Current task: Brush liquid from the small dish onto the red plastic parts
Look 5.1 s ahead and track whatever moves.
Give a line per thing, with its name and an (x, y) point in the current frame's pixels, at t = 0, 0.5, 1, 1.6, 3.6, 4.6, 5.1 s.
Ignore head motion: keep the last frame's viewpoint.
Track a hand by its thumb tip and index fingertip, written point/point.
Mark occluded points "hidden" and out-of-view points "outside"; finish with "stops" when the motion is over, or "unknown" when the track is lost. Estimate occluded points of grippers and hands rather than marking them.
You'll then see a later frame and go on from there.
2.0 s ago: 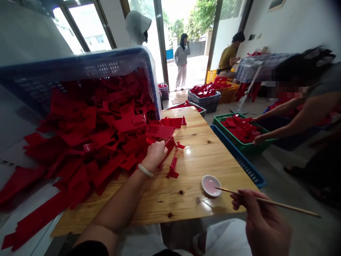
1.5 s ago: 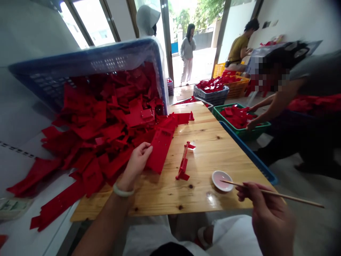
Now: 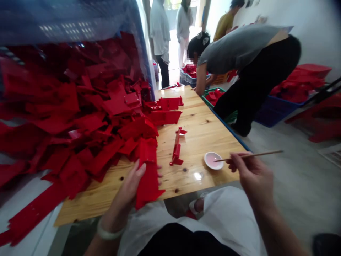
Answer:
thin wooden brush: (248, 156) (230, 176) (218, 176) (222, 181) (300, 178) (237, 182) (223, 185)
red plastic panel: (148, 173) (173, 193) (176, 194) (176, 193) hidden (206, 127) (206, 127)
red plastic panel: (177, 147) (177, 147) (177, 147) (177, 147) (177, 147) (171, 179) (172, 181)
left hand: (148, 162)/(152, 160) (162, 171)/(182, 182) (164, 173)/(180, 180) (164, 173)/(184, 183) unknown
right hand: (229, 152)/(229, 156) (202, 176)/(198, 175) (189, 178)/(186, 176) (196, 180)/(190, 178) (280, 169)/(276, 169) (210, 177)/(205, 177) (193, 184)/(188, 181)

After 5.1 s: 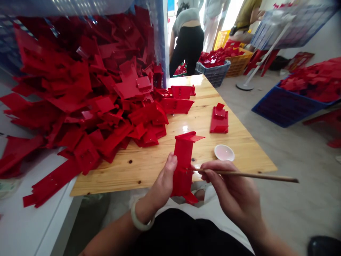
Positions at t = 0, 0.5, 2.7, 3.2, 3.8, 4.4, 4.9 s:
thin wooden brush: (243, 174) (238, 169) (282, 167) (290, 168) (253, 154) (251, 149) (280, 164)
red plastic panel: (183, 167) (184, 167) (204, 118) (205, 114) stops
red plastic panel: (177, 106) (177, 106) (177, 106) (185, 100) (173, 141) (174, 156) (182, 164)
left hand: (175, 153)/(190, 162) (175, 153)/(189, 160) (212, 104)/(209, 107) (188, 96)/(184, 94) (166, 129)/(173, 133) (162, 144)/(184, 152) (167, 150)/(196, 167)
right hand: (207, 172)/(203, 167) (206, 168)/(203, 165) (251, 160)/(244, 156) (260, 162)/(252, 158) (239, 151)/(237, 155) (237, 148)/(236, 154) (247, 159)/(244, 155)

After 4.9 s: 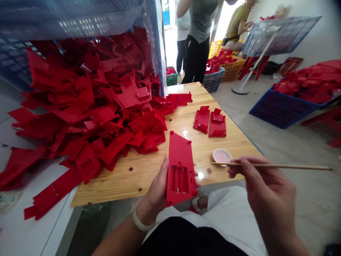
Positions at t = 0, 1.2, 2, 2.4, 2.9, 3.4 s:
thin wooden brush: (271, 166) (269, 167) (249, 179) (243, 179) (242, 173) (238, 169)
red plastic panel: (181, 169) (189, 178) (183, 172) stops
left hand: (166, 156)/(194, 171) (179, 158)/(205, 166) (172, 157)/(193, 164) (172, 157)/(192, 163) (173, 155)/(197, 168) (170, 156)/(198, 168)
right hand: (241, 162)/(239, 159) (250, 163)/(243, 160) (209, 175)/(205, 170) (205, 177)/(199, 172) (209, 171)/(204, 167) (210, 168)/(207, 167)

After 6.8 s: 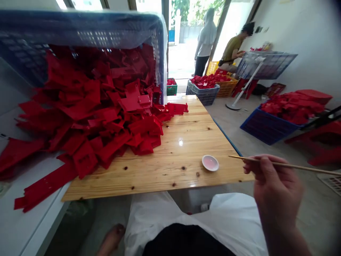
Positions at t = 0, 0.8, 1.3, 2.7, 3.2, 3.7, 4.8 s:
thin wooden brush: (285, 165) (275, 169) (245, 149) (245, 152) (249, 153) (244, 150) (235, 142)
small white dish: (210, 163) (211, 162) (211, 150) stops
red plastic panel: (176, 109) (176, 109) (176, 109) (175, 110) (178, 126) hidden (176, 160)
right hand: (259, 157)/(259, 156) (258, 161)/(253, 162) (237, 147)/(232, 150) (233, 148)/(230, 150) (235, 148)/(232, 150) (235, 146)/(229, 150) (223, 141)/(224, 147)

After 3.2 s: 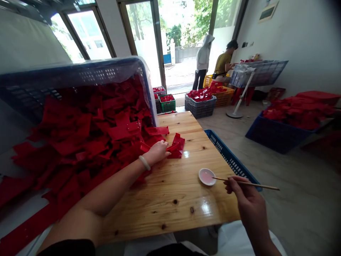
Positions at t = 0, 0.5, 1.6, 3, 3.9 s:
thin wooden brush: (246, 183) (239, 180) (228, 171) (205, 189) (207, 186)
red plastic panel: (170, 149) hidden (165, 194) (175, 200) (173, 200)
right hand: (229, 178)/(228, 178) (227, 177)/(224, 178) (214, 170)/(218, 175) (185, 189)/(181, 185) (188, 185)/(185, 184)

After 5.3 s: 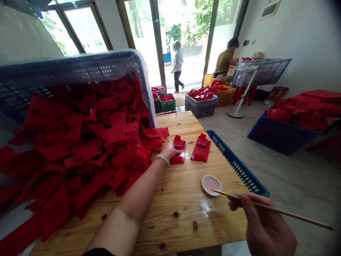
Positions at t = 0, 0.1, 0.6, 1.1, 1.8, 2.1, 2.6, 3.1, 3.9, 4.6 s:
thin wooden brush: (272, 209) (267, 207) (239, 208) (214, 213) (215, 222) (221, 216) (217, 211) (219, 213) (250, 204) (247, 194)
red plastic panel: (178, 150) (178, 150) (168, 193) (170, 213) (169, 213) (169, 212) (171, 212) (169, 210) (174, 194) (190, 141)
left hand: (180, 142)/(176, 141) (180, 144)/(178, 144) (165, 183)/(180, 187) (162, 189)/(185, 214) (161, 187)/(183, 214) (162, 187)/(184, 213) (163, 190)/(187, 208) (162, 189)/(186, 207) (170, 180)/(182, 187) (183, 134)/(179, 130)
right hand: (240, 197)/(240, 196) (237, 197)/(237, 195) (214, 200)/(211, 194) (185, 204)/(181, 201) (186, 210)/(178, 203) (192, 207)/(185, 201) (191, 203)/(186, 199) (192, 205)/(187, 200) (218, 191)/(216, 189) (230, 192)/(228, 189)

